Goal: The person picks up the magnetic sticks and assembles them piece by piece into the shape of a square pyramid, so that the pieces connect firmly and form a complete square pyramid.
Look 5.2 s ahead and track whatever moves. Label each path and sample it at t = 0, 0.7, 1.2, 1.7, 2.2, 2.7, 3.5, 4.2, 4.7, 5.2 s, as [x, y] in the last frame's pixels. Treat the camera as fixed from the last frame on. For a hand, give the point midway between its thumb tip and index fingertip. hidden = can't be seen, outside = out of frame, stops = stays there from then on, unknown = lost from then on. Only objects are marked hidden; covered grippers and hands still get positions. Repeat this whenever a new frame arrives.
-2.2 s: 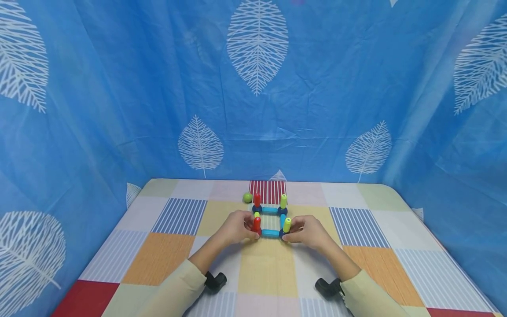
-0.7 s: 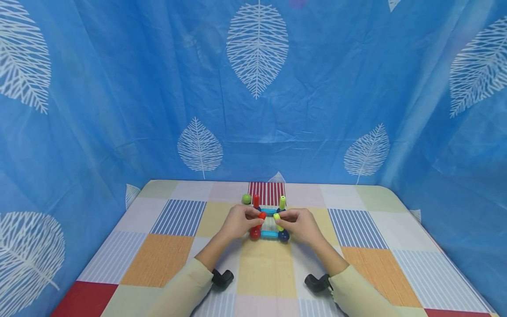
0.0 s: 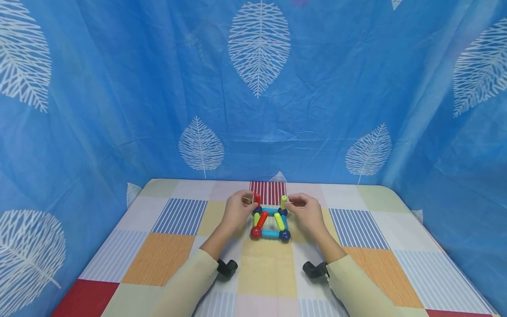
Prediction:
red magnetic stick: [257, 200] [263, 206] stops
green magnetic ball: [248, 198] [248, 198] [248, 198] [248, 198] [248, 198] [247, 197] [248, 199] [248, 200] [251, 199] [261, 201]
left hand: [258, 201] [267, 208] [267, 210] [258, 202] [249, 196] [250, 195] [251, 200] [250, 201] [255, 200] [265, 200]
right hand: [287, 202] [279, 209] [279, 210] [284, 212] [288, 219] [285, 231] [285, 235] stops

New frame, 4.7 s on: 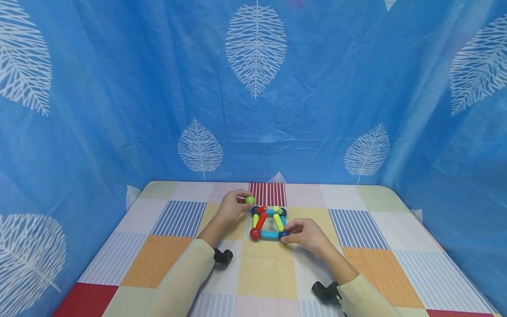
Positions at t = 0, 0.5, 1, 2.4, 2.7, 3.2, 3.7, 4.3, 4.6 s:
green magnetic ball: [250, 201] [260, 202] [266, 206] [271, 210] stops
left hand: [254, 201] [265, 201] [271, 207] [265, 211] [259, 230] [258, 235] stops
right hand: [284, 237] [284, 237] [284, 236] [283, 223] [282, 218] [281, 220] [282, 224] [284, 236] [284, 236]

